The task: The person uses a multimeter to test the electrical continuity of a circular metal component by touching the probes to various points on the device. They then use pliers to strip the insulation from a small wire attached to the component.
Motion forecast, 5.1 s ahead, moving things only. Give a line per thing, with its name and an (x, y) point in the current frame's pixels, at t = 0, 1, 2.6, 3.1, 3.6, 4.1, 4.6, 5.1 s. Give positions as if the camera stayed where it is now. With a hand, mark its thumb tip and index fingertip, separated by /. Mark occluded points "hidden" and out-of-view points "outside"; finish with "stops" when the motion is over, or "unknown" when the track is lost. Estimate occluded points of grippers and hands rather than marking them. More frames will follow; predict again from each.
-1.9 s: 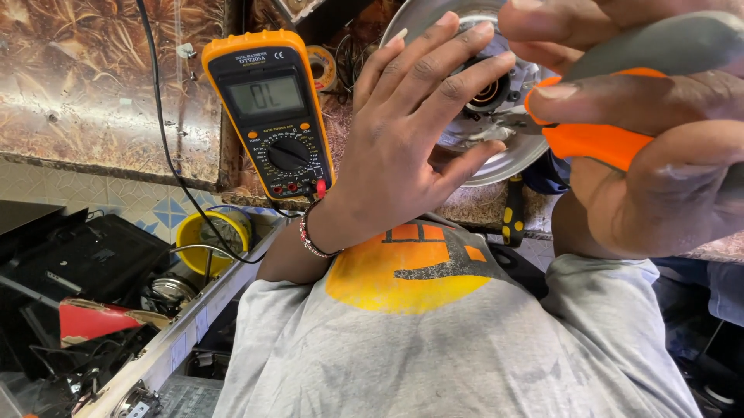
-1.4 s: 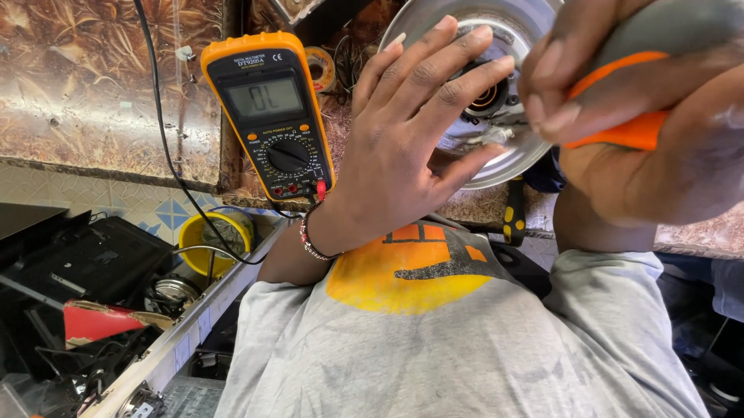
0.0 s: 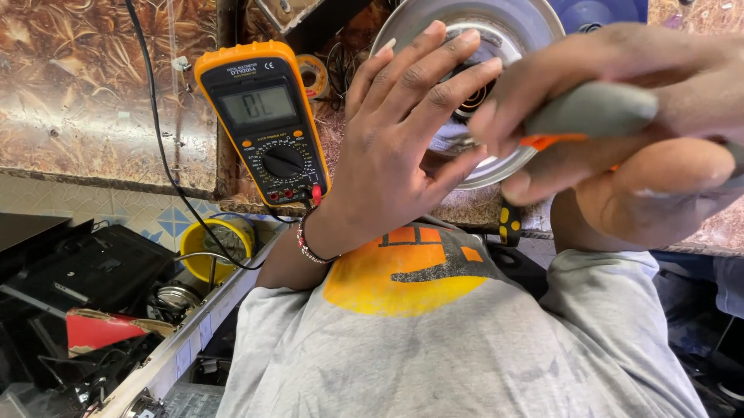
orange and grey pliers: (570, 128) (569, 121) hidden hidden (625, 31) (592, 116) (634, 110) (618, 128)
round steel kettle body: (467, 91) (463, 92) (466, 78) (464, 70) (443, 85) (446, 88) (483, 82) (473, 82)
left hand: (486, 132)/(490, 69) (497, 142)/(484, 74) (522, 145)/(544, 82) (526, 127)/(542, 69) (517, 148)/(516, 87) (502, 145)/(509, 107) (505, 136)/(530, 111) (476, 111)/(542, 72)
right hand: (705, 174)/(524, 190) (728, 177)/(533, 160) unknown

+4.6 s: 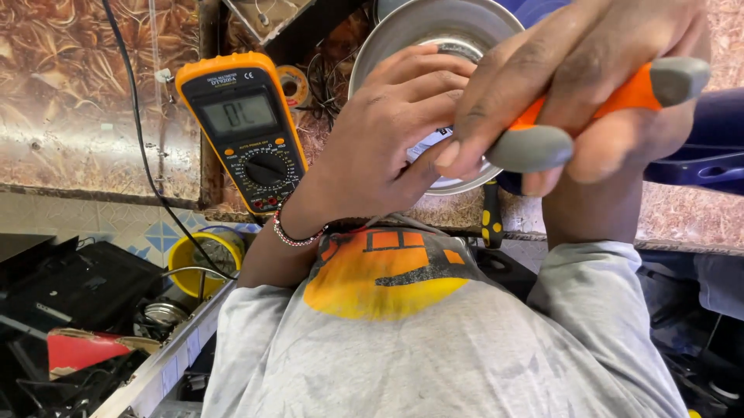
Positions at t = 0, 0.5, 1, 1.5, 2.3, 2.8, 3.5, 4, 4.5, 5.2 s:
orange and grey pliers: (570, 116) (558, 132) (537, 116) (559, 113) (539, 117) (538, 131) (558, 138) (539, 133) (530, 148) (505, 95)
left hand: (461, 143)/(489, 120) (442, 121)/(498, 85) (447, 119)/(494, 90) (448, 114)/(484, 85) (449, 120)/(496, 86) (451, 118)/(491, 92) (460, 122)/(499, 80) (453, 120)/(487, 84) (462, 118)/(494, 85) (483, 138)/(496, 99)
right hand: (593, 174)/(536, 179) outside/(544, 159) (692, 137)/(518, 146) (714, 56)/(552, 133) (702, 119)/(539, 139) (661, 105)/(527, 145) (707, 128)/(529, 156) (634, 101)/(541, 136) (657, 116)/(538, 148) (492, 142)/(452, 47)

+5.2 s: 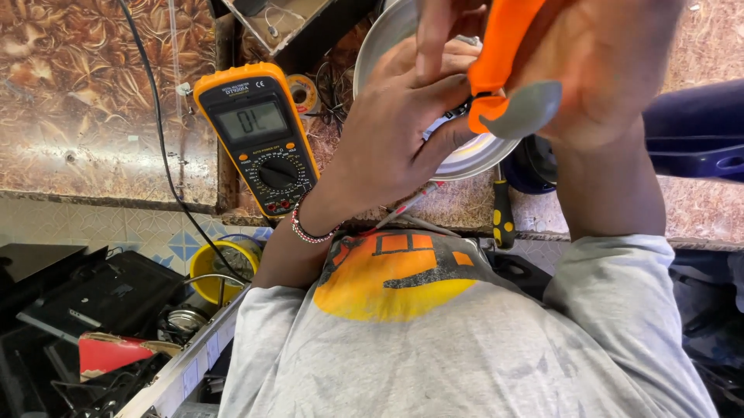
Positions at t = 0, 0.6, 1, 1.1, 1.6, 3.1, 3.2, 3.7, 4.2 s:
orange and grey pliers: (502, 81) (529, 108) (520, 102) (521, 93) (557, 88) (612, 112) (597, 124) (612, 137) (588, 132)
round steel kettle body: (446, 85) (444, 94) (442, 94) (442, 91) (453, 89) (448, 93) (443, 94) (468, 119) (427, 98)
left hand: (481, 124)/(497, 88) (491, 136)/(499, 93) (483, 133)/(495, 96) (489, 130)/(496, 85) (496, 138)/(501, 96) (489, 159)/(487, 75) (483, 159)/(480, 71) (478, 161)/(494, 89) (446, 128)/(444, 59)
right hand: (491, 129)/(449, 36) (664, 70)/(522, 105) (567, 140)/(488, 119) (631, 157)/(481, 64) (673, 53)/(493, 118) (649, 120)/(608, 31) (642, 155)/(583, 40) (725, 161)/(642, 167) outside/(614, 159)

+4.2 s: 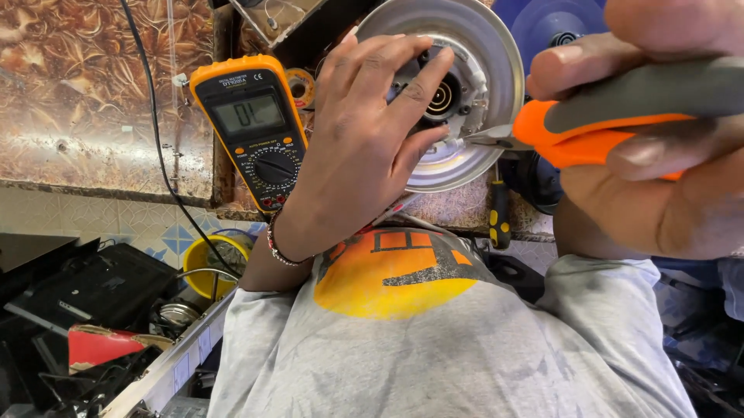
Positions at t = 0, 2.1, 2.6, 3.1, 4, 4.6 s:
orange and grey pliers: (593, 130) hidden hidden hidden (515, 130) (525, 110)
round steel kettle body: (430, 93) (433, 97) (436, 98) (440, 102) stops
left hand: (448, 123)/(449, 52) (451, 148)/(440, 67) (455, 152)/(448, 64) (462, 155)/(452, 69) stops

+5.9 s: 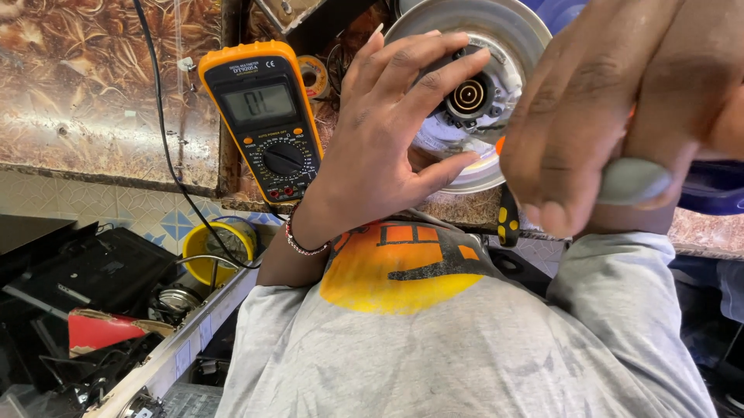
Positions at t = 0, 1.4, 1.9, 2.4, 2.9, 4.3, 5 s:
orange and grey pliers: (610, 163) (562, 103) (551, 95) (550, 102) (590, 98) (551, 114) (595, 107)
left hand: (483, 151)/(483, 59) (478, 152)/(479, 63) (476, 153)/(474, 60) (479, 156)/(470, 72) (478, 157)/(480, 67) stops
right hand: (732, 123)/(635, 195) (573, 86)/(549, 28) (555, 88)/(513, 77) (584, 101)/(538, 128) (704, 55)/(569, 87) (617, 91)/(582, 140) (701, 50)/(595, 68)

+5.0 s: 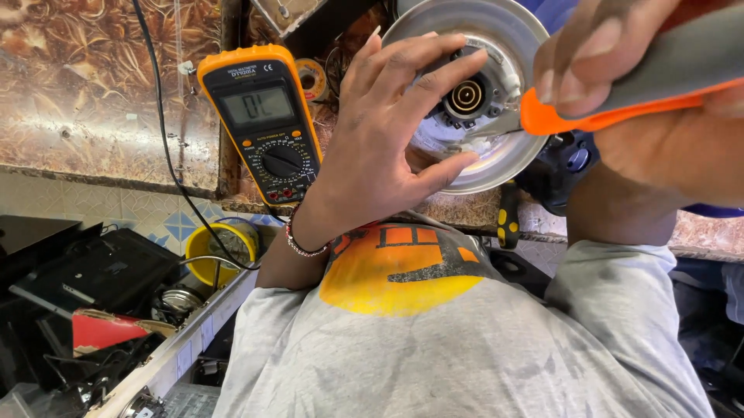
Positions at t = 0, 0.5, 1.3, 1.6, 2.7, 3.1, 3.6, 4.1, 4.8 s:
orange and grey pliers: (599, 102) (571, 108) (593, 132) (611, 97) (578, 108) (571, 110) (592, 144) (605, 116) (583, 107)
left hand: (481, 150)/(478, 59) (486, 149)/(482, 58) (487, 152)/(484, 58) (488, 150)/(485, 57) (487, 150)/(485, 61) (486, 151)/(483, 63) (487, 151)/(491, 60) stops
right hand: (708, 42)/(599, 62) (696, 109)/(561, 110) (608, 74)/(555, 133) (663, 99)/(645, 142) (715, 105)/(553, 132) (700, 117)/(542, 144) (658, 154)/(533, 199) (607, 156)/(621, 161) outside/(570, 123)

